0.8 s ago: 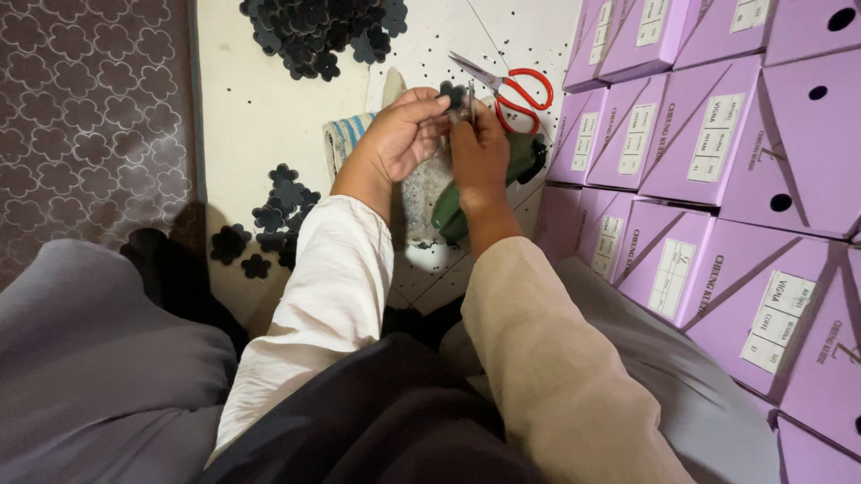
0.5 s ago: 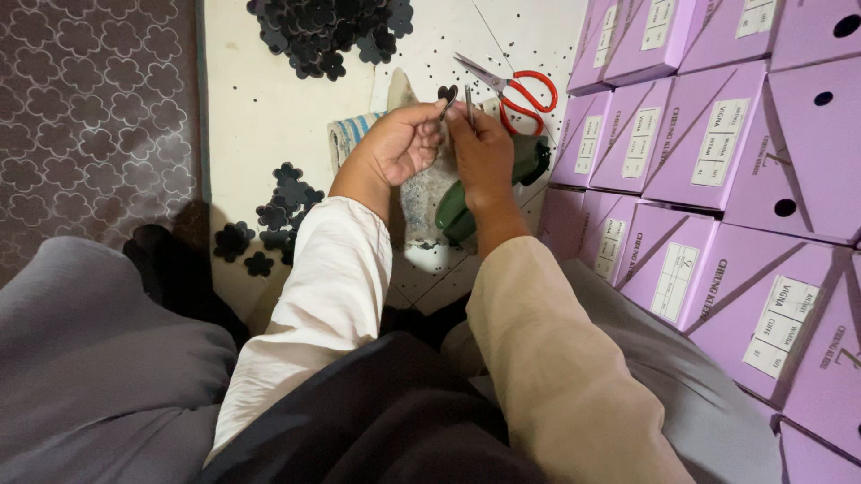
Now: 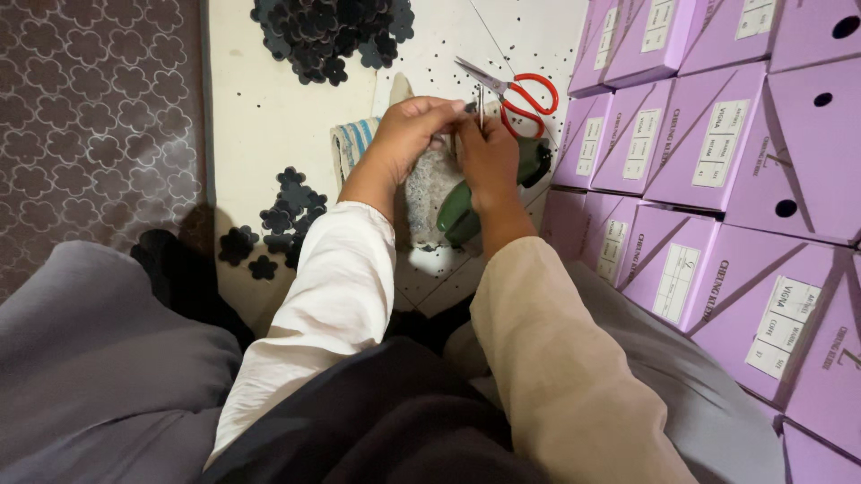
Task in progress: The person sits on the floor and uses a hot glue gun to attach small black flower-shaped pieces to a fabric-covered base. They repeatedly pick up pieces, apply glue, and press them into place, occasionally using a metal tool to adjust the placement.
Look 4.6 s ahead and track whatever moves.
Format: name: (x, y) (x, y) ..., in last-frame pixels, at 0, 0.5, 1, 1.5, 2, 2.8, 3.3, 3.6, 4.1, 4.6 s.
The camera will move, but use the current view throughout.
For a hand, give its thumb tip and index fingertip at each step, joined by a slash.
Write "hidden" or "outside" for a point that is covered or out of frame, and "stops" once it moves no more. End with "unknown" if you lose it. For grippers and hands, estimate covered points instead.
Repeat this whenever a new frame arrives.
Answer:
black flower-shaped piece: (470, 108) (437, 97) (407, 82) outside hidden hidden hidden hidden hidden hidden
black flower-shaped piece: hidden hidden hidden hidden hidden (295, 196) (300, 182) (395, 144) (419, 158) (419, 154)
thin metal punch tool: (480, 106) (472, 107) (502, 114) (485, 130) (472, 133) (452, 137) (453, 138) (456, 142) stops
left hand: (453, 108)/(458, 112) (431, 89)/(437, 99) (404, 88)/(405, 77) (345, 10)/outside (279, 140)/(275, 136) (305, 203)/(294, 186) (295, 187)/(292, 182) (379, 152)/(381, 145) (400, 178)/(402, 150) (414, 160)/(376, 141)
right hand: (465, 116)/(461, 132) (460, 118)/(452, 138) (495, 119)/(489, 129) (473, 132)/(471, 143) (457, 131)/(451, 150) (442, 146)/(448, 145) (441, 145)/(442, 145) (443, 148)/(440, 150) (452, 149)/(455, 133) (440, 145)/(438, 144)

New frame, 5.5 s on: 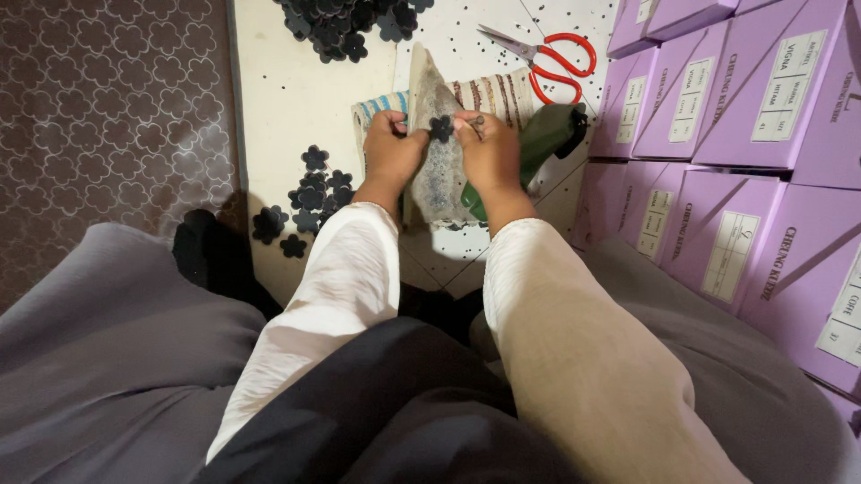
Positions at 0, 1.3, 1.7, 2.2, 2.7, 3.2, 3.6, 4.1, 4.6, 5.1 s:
thin metal punch tool: (475, 121) (478, 119) (485, 119) (478, 122) (467, 125) (453, 122) (453, 127) (460, 114) (453, 122) (455, 123)
green plastic shoe last: (530, 149) (530, 149) (530, 149) (530, 149) (530, 149) (530, 149) (529, 154) (487, 100) (480, 118) (485, 101)
left hand: (426, 130)/(403, 116) (437, 136)/(393, 97) (436, 136)/(394, 100) (437, 136)/(393, 101) (449, 137)/(445, 109) (453, 124)/(454, 113) (452, 128)/(454, 118) (456, 119)/(455, 112) (453, 120)/(457, 115) (452, 127)/(457, 120)
right hand: (458, 122)/(456, 115) (459, 121)/(463, 115) (464, 119)/(471, 115) (460, 125)/(467, 119) (453, 126)/(461, 124) (490, 137)/(565, 114) (496, 138)/(530, 158) (460, 137)/(500, 88) (458, 166)/(497, 104) (459, 151)/(509, 106)

